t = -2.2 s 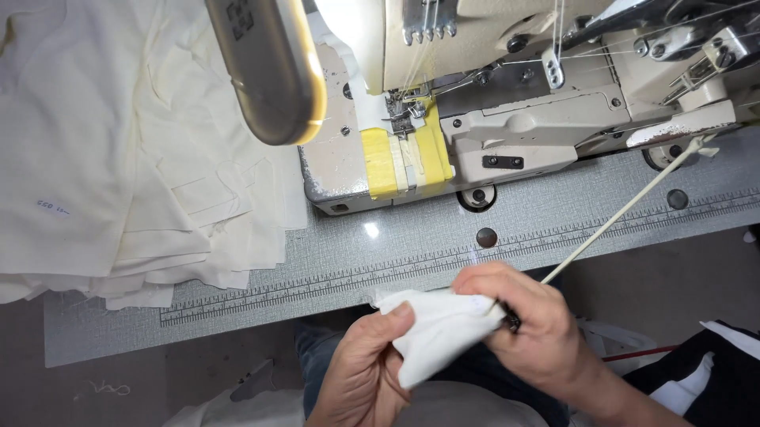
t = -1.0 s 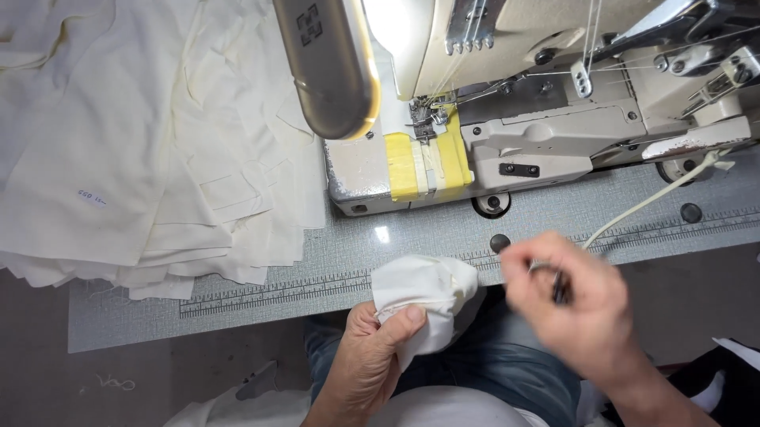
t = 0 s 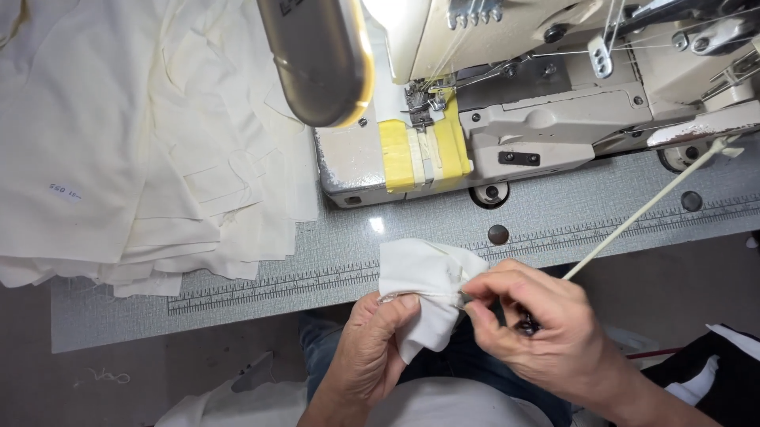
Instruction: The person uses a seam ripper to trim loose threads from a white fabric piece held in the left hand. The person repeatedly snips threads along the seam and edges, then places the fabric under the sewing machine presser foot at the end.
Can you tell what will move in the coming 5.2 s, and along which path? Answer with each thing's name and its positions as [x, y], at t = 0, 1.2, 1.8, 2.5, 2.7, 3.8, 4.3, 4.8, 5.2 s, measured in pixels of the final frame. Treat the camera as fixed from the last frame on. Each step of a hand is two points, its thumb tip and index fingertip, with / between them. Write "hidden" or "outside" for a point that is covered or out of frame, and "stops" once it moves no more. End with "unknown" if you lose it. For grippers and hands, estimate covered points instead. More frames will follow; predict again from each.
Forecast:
white fabric piece: [427, 287] [429, 272] [428, 267] [426, 286] [426, 282] [445, 272] [426, 270] stops
blue thread snips: [526, 321] [555, 262] [505, 292] [509, 246] [509, 237] [537, 216] [491, 277] [475, 279] [483, 280]
left hand: [416, 299]/[434, 294] [414, 266]/[428, 251] [429, 273]/[446, 273] [362, 232]/[408, 239] [321, 233]/[409, 237] [419, 271]/[434, 285] [411, 267]/[423, 267] [425, 277]/[435, 277] [421, 276]/[433, 269]
right hand: [471, 304]/[469, 293] [497, 267]/[490, 270] [475, 298]/[475, 306] [460, 252]/[453, 262] [459, 241]/[450, 247] [495, 219]/[489, 225] [457, 293]/[464, 261] [443, 286]/[452, 266] [446, 291]/[465, 270]

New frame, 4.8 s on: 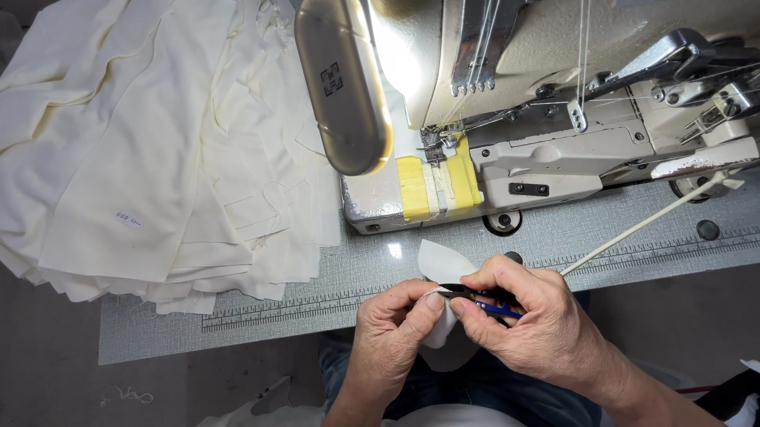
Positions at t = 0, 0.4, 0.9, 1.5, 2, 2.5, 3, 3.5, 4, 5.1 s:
white fabric piece: [444, 291] [443, 292] [448, 299] [444, 302] [446, 303] [451, 314] [461, 320] [444, 319] [450, 312] [442, 257]
blue thread snips: [487, 301] [494, 303] [511, 295] [503, 314] [539, 297] [517, 260] [510, 263] [526, 338] [531, 253] [645, 158]
left hand: [439, 299]/[449, 300] [436, 298]/[447, 291] [434, 297]/[445, 287] [440, 298]/[452, 301] [424, 289]/[439, 295] [416, 281]/[424, 295] [456, 325]/[465, 307] [432, 301]/[445, 301] [435, 307]/[439, 292] [396, 201]/[416, 195]
right hand: [456, 307]/[465, 289] [460, 313]/[477, 293] [470, 297]/[482, 286] [454, 310]/[461, 295] [489, 290]/[487, 294] [492, 270]/[465, 251] [464, 268]/[470, 288] [486, 307]/[479, 287] [503, 256]/[516, 223] [470, 190]/[457, 210]

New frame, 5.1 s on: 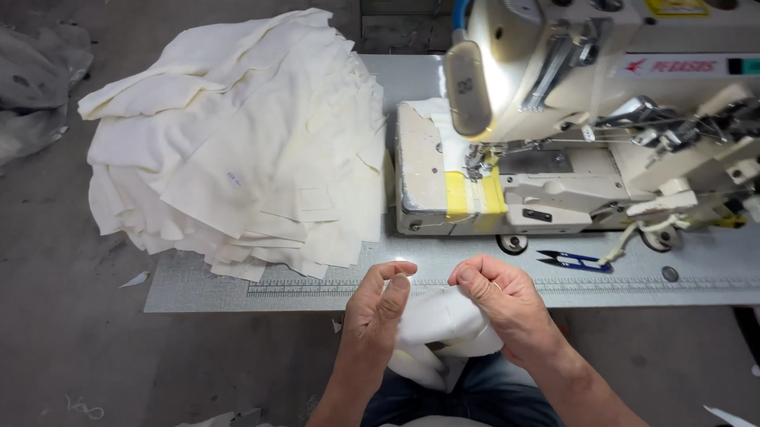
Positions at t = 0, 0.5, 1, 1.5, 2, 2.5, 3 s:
white fabric piece: [442, 326] [430, 345] [439, 301] [442, 302] [443, 302] [455, 284] [458, 274]
left hand: [403, 281]/[419, 274] [415, 319]/[416, 332] [412, 253]/[409, 258] [413, 250]/[410, 255] [411, 249]/[408, 251] [416, 224]/[416, 221] [398, 197]/[402, 185]
right hand: [463, 269]/[454, 284] [436, 317]/[437, 323] [458, 252]/[463, 260] [459, 251]/[465, 259] [459, 251]/[468, 260] [469, 236]/[484, 245] [474, 223]/[489, 226]

